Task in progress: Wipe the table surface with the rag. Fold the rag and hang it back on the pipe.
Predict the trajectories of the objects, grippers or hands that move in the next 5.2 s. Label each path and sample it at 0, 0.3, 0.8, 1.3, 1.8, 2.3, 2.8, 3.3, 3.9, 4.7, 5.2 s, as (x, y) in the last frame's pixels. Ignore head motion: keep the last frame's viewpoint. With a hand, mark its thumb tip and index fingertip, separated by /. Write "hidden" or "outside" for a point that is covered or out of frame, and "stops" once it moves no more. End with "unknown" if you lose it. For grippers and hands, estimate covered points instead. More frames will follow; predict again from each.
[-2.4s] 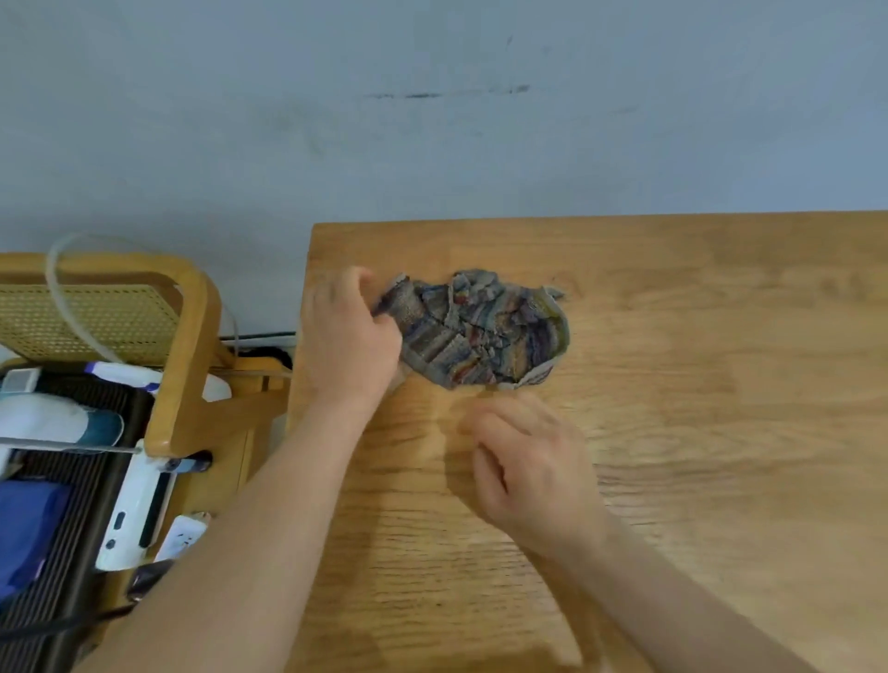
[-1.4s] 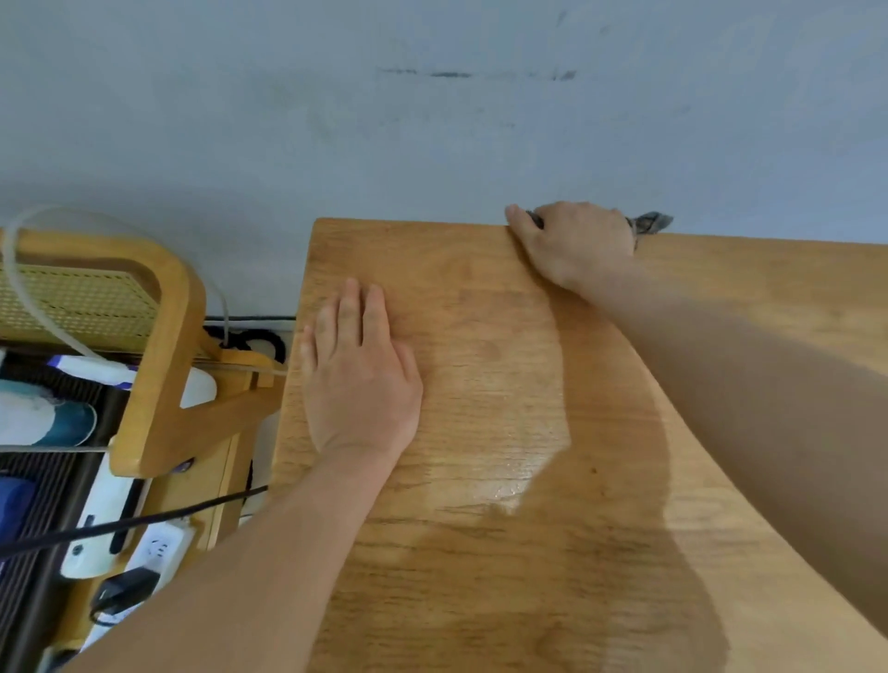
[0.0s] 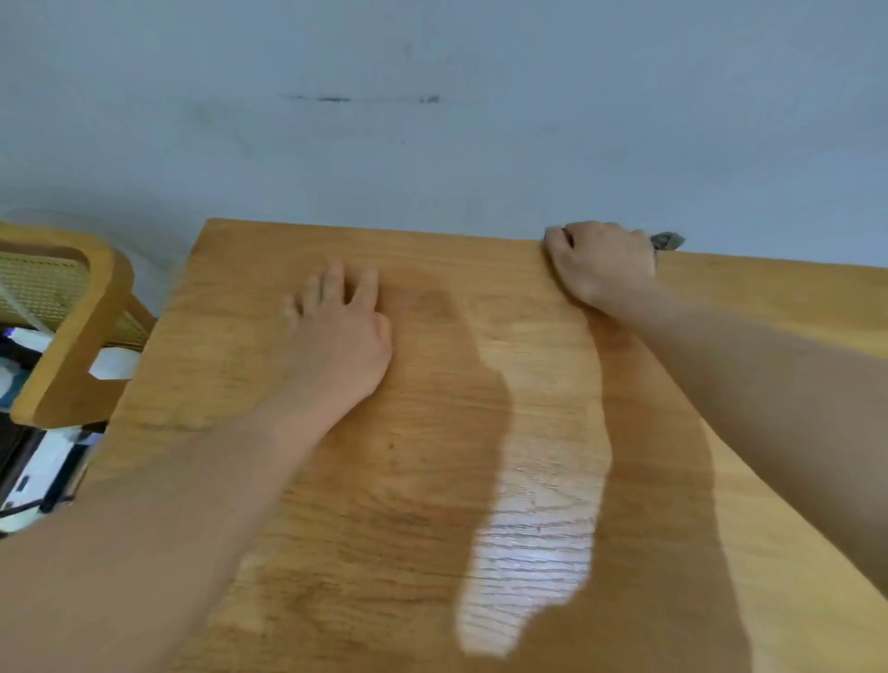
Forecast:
striped gray rag: (660, 243) (663, 246) (833, 253) (863, 251) (881, 258) outside outside outside outside outside hidden
left hand: (370, 309)/(358, 264) (577, 328)/(544, 282) (581, 326)/(547, 275) (579, 330)/(551, 282) (792, 399)/(777, 342) (777, 402)/(765, 352) (784, 401)/(783, 349) (843, 662)/outside outside outside unknown
right hand: (557, 224)/(566, 258) (555, 226)/(558, 246) (727, 229)/(727, 270) (747, 238)/(738, 274) (762, 236)/(745, 269) outside outside outside/(833, 612) outside outside unknown

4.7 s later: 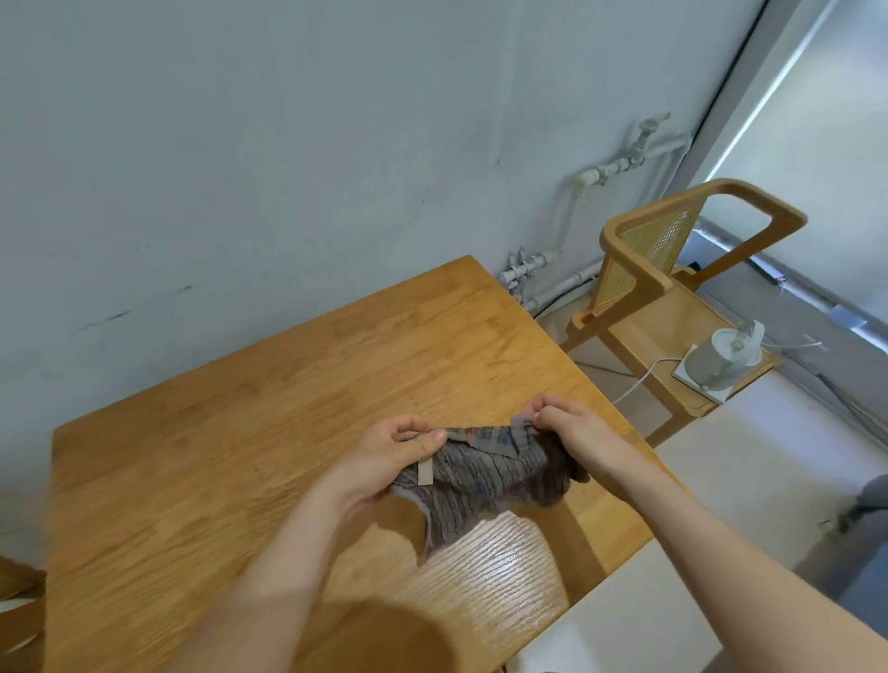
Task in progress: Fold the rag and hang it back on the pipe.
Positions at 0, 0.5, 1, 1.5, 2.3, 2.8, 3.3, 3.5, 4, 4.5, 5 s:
striped gray rag: (483, 475) (450, 346) (458, 534) (463, 525) (467, 526) (635, 403) (745, 324) (719, 290) (687, 201) (634, 158) (597, 170)
left hand: (450, 436)/(441, 437) (409, 370)/(403, 373) (385, 627)/(413, 623) (375, 509)/(392, 498) (385, 521)/(391, 499) (535, 387)/(542, 386) (652, 305)/(671, 292) (629, 288)/(662, 284) (619, 217)/(644, 209) (610, 171)/(605, 153) (580, 179)/(569, 172)
right hand: (526, 414)/(526, 428) (526, 338)/(522, 335) (558, 575)/(554, 575) (527, 483)/(532, 487) (527, 489)/(534, 474) (726, 378)/(727, 373) (805, 273)/(823, 286) (774, 243)/(780, 253) (719, 165)/(716, 174) (664, 137)/(662, 131) (621, 155)/(616, 155)

